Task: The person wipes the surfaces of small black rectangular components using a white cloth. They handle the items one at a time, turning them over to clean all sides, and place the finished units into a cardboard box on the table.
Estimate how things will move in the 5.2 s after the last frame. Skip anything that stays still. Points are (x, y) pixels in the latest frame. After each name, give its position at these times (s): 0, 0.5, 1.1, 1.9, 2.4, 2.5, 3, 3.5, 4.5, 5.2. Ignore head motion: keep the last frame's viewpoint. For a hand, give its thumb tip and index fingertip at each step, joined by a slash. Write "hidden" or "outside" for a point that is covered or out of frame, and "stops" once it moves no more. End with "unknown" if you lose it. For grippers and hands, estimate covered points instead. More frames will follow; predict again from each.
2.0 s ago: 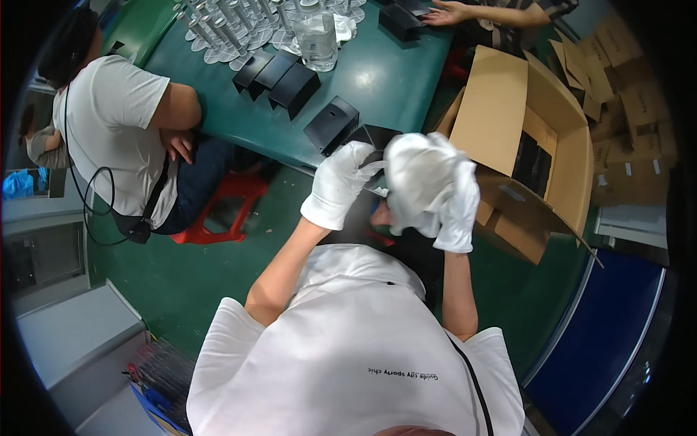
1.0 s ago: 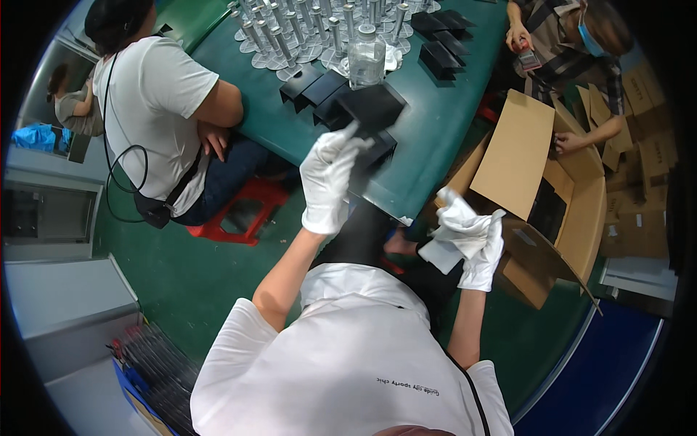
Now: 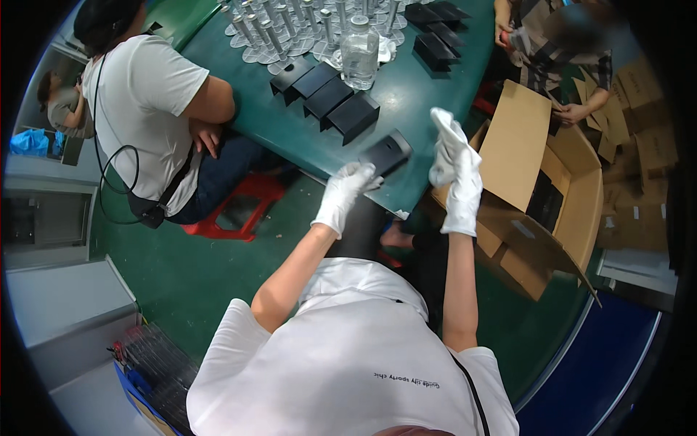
white cloth: (445, 147) (382, 176) (432, 168) (337, 266) (455, 169) (407, 162) (444, 214) (433, 170) (437, 243) (409, 245)
black rectangular component: (383, 156) (400, 172) (414, 203) (406, 200) (403, 190) (378, 178) (406, 170) (416, 180) hidden (382, 138)
black rectangular component: hidden hidden hidden hidden hidden hidden hidden hidden (452, 60) (434, 52)
left hand: (370, 166)/(370, 168) (380, 188)/(376, 171) (401, 222)/(412, 211) (403, 227)/(406, 195) (400, 208)/(405, 201) (391, 203)/(396, 190) (401, 182)/(404, 170) (420, 188)/(431, 177) (394, 122)/(396, 117) (424, 51)/(429, 55)
right hand: (458, 146)/(446, 139) (351, 209)/(349, 185) (462, 192)/(442, 176) (349, 278)/(341, 258) (420, 209)/(424, 187) (389, 188)/(392, 161) (471, 202)/(464, 196) (430, 178)/(429, 164) (439, 231)/(430, 236) (439, 235)/(422, 225)

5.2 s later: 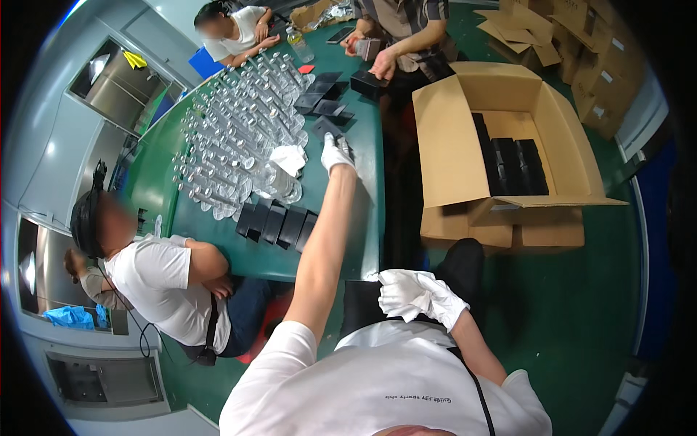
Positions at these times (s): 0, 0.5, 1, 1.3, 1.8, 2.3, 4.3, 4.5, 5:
white cloth: (401, 296) (373, 208) (364, 279) (422, 263) (414, 244) (349, 327) (392, 226) (375, 239) (355, 229)
black rectangular component: (329, 131) (343, 177) (362, 244) (371, 251) (392, 269) (383, 255) (366, 267) (350, 260) (339, 242)
left hand: (323, 135)/(331, 134) (354, 250)/(364, 240) (353, 257)/(363, 244) (379, 270)/(382, 263) (405, 285)/(406, 272) (391, 273)/(382, 255) (391, 272)/(384, 249) (377, 263)/(375, 262) (361, 255)/(358, 249)
right hand: (420, 274)/(405, 273) (368, 233)/(363, 212) (373, 301)/(364, 284) (441, 252)/(427, 247) (418, 255)/(409, 241) (363, 329)/(351, 317) (398, 264)/(389, 246) (391, 271)/(384, 262) (355, 244)/(345, 226)

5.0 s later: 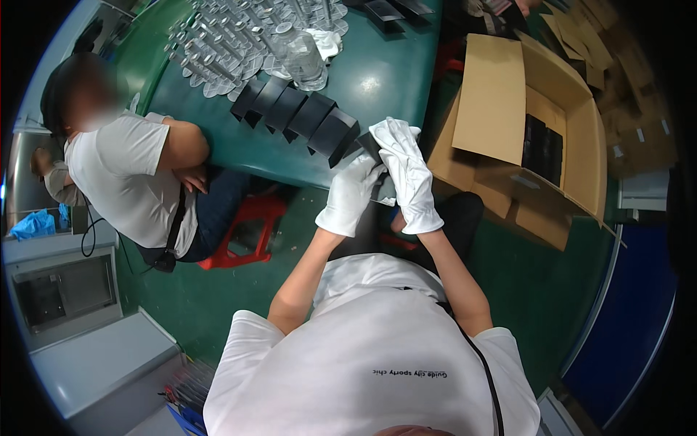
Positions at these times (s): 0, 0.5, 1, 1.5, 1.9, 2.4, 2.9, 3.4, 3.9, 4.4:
white cloth: (394, 140) (417, 196) (388, 134) (417, 223) (407, 213) (408, 208) (405, 205) (367, 166) stops
black rectangular component: (368, 149) (366, 140) (370, 136) (365, 148) (355, 152) (326, 133) (296, 118) stops
left hand: (384, 172)/(380, 163) (384, 161)/(385, 154) (374, 159)/(377, 154) (383, 159)/(380, 150) (377, 170)/(371, 160) (349, 151)/(337, 147) (315, 160)/(296, 153) (355, 135)/(357, 136) stops
right hand: (387, 157)/(383, 132) (455, 171)/(434, 169) (383, 144)/(392, 141) (430, 199)/(426, 189) (445, 184)/(412, 190) (441, 190)/(421, 191) (439, 184)/(413, 184) (378, 141)/(366, 145) stops

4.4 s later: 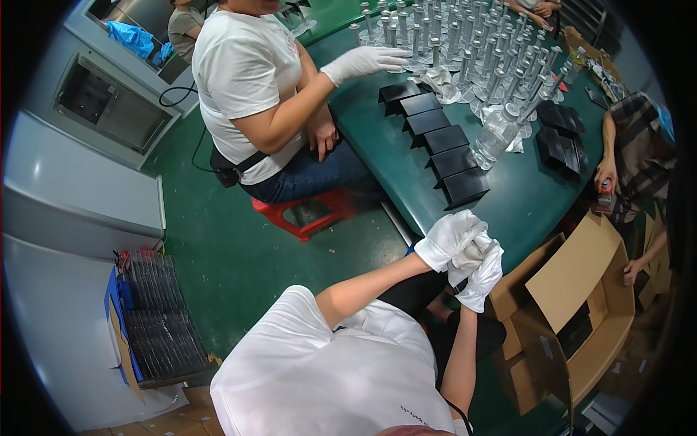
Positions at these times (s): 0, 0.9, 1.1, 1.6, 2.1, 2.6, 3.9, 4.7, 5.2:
white cloth: (470, 255) (468, 254) (461, 251) (463, 250) (469, 255) (461, 249) (464, 246) (505, 264) (504, 235)
black rectangular component: hidden hidden hidden (561, 151) (572, 152) (558, 148) (473, 181) (471, 223) (470, 224)
black rectangular component: hidden hidden hidden (563, 171) (577, 168) (556, 166) (509, 195) stops
left hand: (482, 228)/(482, 228) (480, 224)/(483, 216) (476, 212)/(481, 192) (478, 188)/(479, 183) (561, 182)/(571, 141) (554, 168)/(559, 129) (455, 206)/(485, 187) (464, 232)/(477, 211) (500, 160)/(477, 101)
right hand: (494, 247)/(481, 240) (485, 247)/(482, 238) (472, 246)/(476, 237) (459, 245)/(480, 236) (476, 247)/(481, 240) (469, 243)/(475, 235) (485, 242)/(486, 234) (546, 254)/(519, 238) (543, 240)/(524, 206)

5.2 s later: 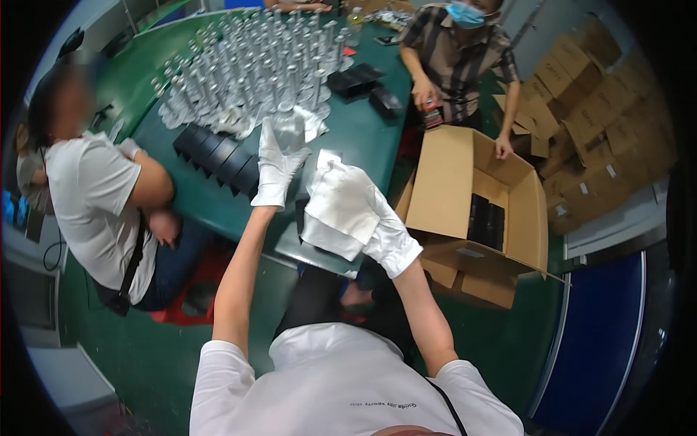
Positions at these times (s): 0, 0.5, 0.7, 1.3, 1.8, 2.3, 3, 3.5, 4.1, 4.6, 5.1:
white cloth: (340, 207) (366, 191) (371, 190) (364, 195) (366, 211) (383, 220) (321, 232) (362, 196) (393, 265) (399, 245) (368, 242)
black rectangular component: (306, 223) (306, 223) (306, 223) (306, 223) (306, 223) (306, 223) (317, 209) (339, 249) (355, 227) (373, 249) (345, 247)
clear plastic bottle: (288, 133) (308, 134) (330, 149) (326, 153) (284, 118) (288, 128) stops
left hand: (311, 150)/(268, 116) (324, 145)/(308, 115) (328, 157)/(337, 128) (327, 163)/(346, 150) (297, 123)/(276, 105) (288, 265)/(306, 260) (294, 230)/(319, 223) (319, 248)/(322, 244) (319, 236)/(325, 228) (355, 270)/(363, 262) (349, 272)/(351, 266)
right hand: (374, 186)/(344, 173) (398, 174)/(375, 153) (406, 170)/(383, 157) (383, 168)/(371, 165) (393, 188)/(370, 177) (403, 207)/(386, 187) (314, 270)/(299, 249) (347, 228)/(348, 199) (418, 264)/(398, 255) (408, 247)/(393, 237) (344, 275)/(338, 253)

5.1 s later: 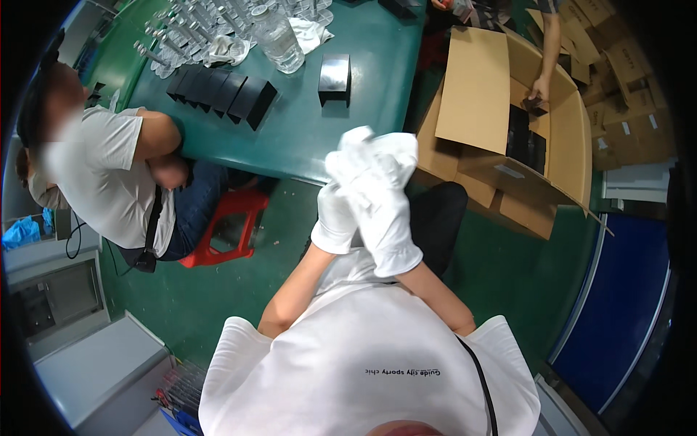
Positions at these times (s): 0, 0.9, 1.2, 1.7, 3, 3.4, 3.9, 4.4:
white cloth: (381, 155) (331, 125) (330, 150) (356, 115) (322, 68) (349, 156) (366, 83) (396, 170)
black rectangular component: (355, 163) (315, 164) (333, 131) (336, 155) (280, 110) stops
black rectangular component: (334, 78) (334, 78) (334, 78) (334, 78) hidden (328, 91) (350, 127) (360, 119)
left hand: (365, 191)/(366, 183) (313, 165)/(305, 159) (314, 161)/(311, 146) (326, 150)/(322, 141) (320, 112)/(336, 94) (312, 104)/(322, 105) (341, 139)/(350, 136) (326, 136)/(330, 131)
right hand: (356, 196)/(346, 170) (315, 160)/(305, 135) (350, 186)/(335, 169) (371, 153)/(357, 136) (313, 78)/(308, 62) (357, 153)/(356, 138) (360, 112)/(364, 79) (434, 157)/(413, 150)

